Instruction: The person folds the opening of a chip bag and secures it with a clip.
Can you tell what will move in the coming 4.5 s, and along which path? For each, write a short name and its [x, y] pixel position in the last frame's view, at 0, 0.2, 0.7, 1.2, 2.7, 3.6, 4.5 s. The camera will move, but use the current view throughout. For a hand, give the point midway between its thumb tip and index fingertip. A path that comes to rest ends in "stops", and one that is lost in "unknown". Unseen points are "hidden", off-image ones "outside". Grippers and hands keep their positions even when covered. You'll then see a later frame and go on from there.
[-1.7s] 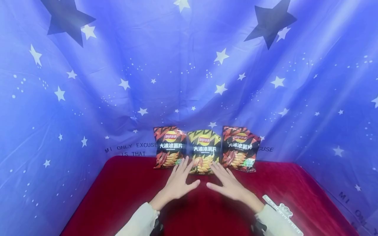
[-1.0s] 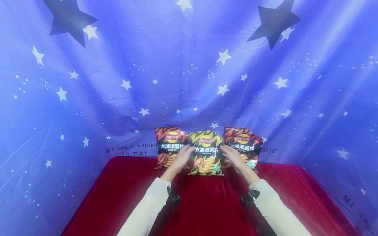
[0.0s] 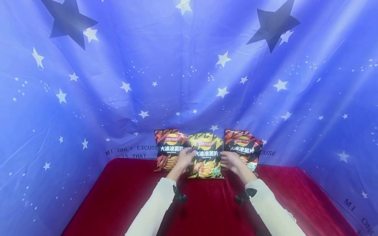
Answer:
yellow chip bag: [206, 155] [206, 156] [205, 157] [197, 172] [193, 183] stops
left hand: [199, 150] [199, 150] [198, 152] [186, 165] [203, 160] [199, 157] [197, 157]
right hand: [227, 154] [228, 154] [229, 154] [220, 167] [216, 173] [215, 168] [215, 169]

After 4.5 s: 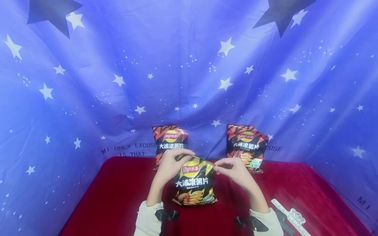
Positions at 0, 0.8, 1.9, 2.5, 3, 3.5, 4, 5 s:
right hand: [219, 168] [222, 169] [219, 170] [217, 170] [217, 171] [216, 167] [241, 168] [301, 211]

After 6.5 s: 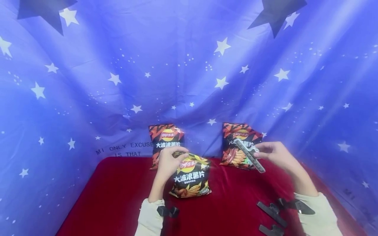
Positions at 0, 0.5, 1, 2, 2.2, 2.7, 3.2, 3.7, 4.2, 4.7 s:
clear plastic bag clip: [250, 154] [225, 148] [224, 149] [206, 156] [204, 156] [202, 158] stops
right hand: [258, 153] [236, 145] [235, 148] [217, 154] [214, 154] [211, 155] stops

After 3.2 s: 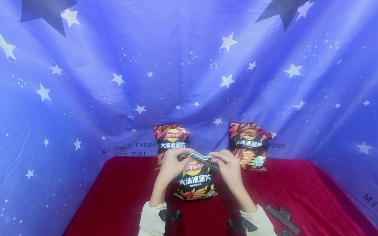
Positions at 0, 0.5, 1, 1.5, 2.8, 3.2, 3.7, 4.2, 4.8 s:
yellow chip bag: [196, 178] [196, 178] [196, 179] [195, 179] [196, 179] [195, 178] [195, 178] [186, 170] [153, 166]
clear plastic bag clip: [204, 161] [204, 160] [203, 160] [204, 160] [205, 160] [205, 158] [205, 158] [200, 150] [165, 145]
left hand: [198, 155] [198, 156] [198, 155] [199, 156] [198, 154] [182, 150] [181, 163] [172, 154] [137, 147]
right hand: [215, 157] [215, 157] [214, 157] [215, 158] [220, 167] [221, 168] [221, 167] [215, 159] [183, 156]

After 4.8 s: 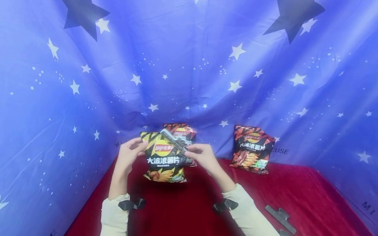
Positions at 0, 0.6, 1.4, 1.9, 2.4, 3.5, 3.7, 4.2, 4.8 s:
yellow chip bag: [164, 158] [142, 165] [144, 163] [137, 172] stops
clear plastic bag clip: [175, 141] [153, 150] [155, 148] [154, 155] [154, 156] [159, 161] stops
left hand: [150, 141] [128, 149] [133, 155] [130, 159] [130, 162] [151, 136] [162, 129] [168, 134] [172, 139]
right hand: [190, 152] [165, 161] [167, 162] [162, 170] [164, 171] [183, 144] [192, 133] [200, 137] [199, 144]

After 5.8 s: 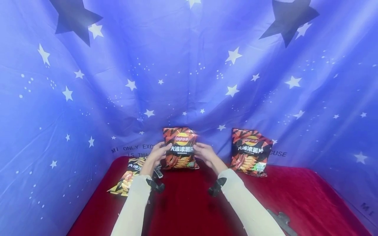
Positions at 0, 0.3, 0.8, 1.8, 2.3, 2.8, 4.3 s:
red chip bag: [181, 149] [186, 142] [200, 145] [202, 173] [202, 178] stops
left hand: [172, 144] [178, 138] [189, 139] [191, 162] [192, 169] [192, 165] [210, 159]
right hand: [199, 145] [206, 139] [221, 143] [225, 175] [222, 179] [225, 178] [224, 174]

